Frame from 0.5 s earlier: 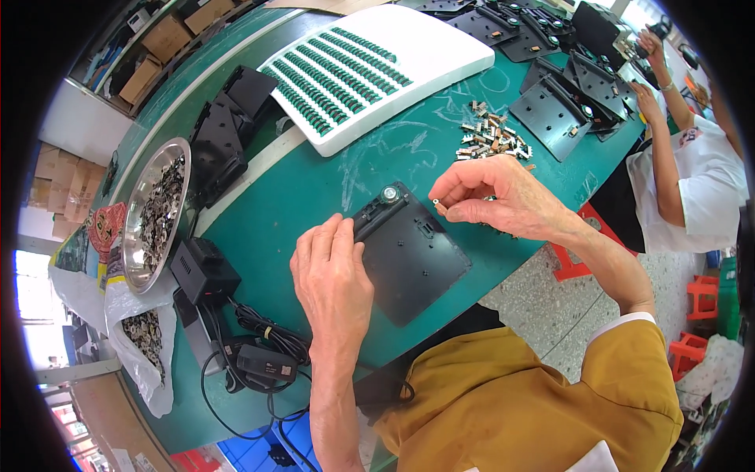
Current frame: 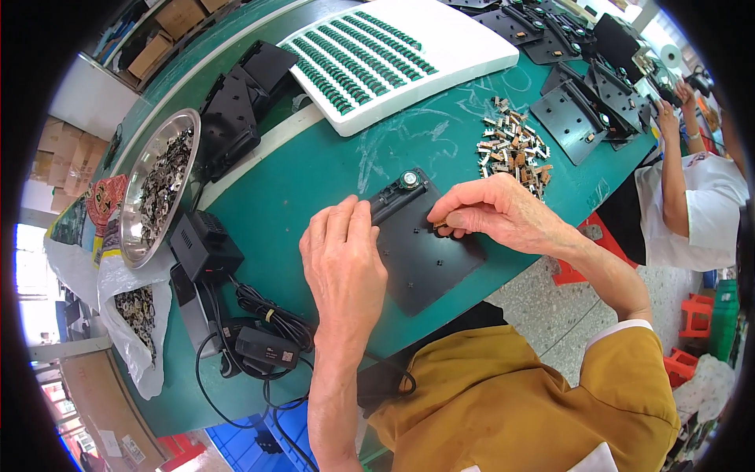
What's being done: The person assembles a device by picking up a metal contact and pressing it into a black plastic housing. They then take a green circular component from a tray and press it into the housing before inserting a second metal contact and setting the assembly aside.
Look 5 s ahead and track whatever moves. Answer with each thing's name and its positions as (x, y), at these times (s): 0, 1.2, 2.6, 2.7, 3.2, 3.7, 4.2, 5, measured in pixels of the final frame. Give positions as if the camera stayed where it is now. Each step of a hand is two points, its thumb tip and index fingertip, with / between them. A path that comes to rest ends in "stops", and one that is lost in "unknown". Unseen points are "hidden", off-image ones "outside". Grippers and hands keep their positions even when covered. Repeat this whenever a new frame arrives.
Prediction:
right hand: (451, 222)/(434, 221) (455, 224)/(446, 210) (458, 233)/(449, 219) (458, 233)/(449, 219) (456, 233)/(441, 221) stops

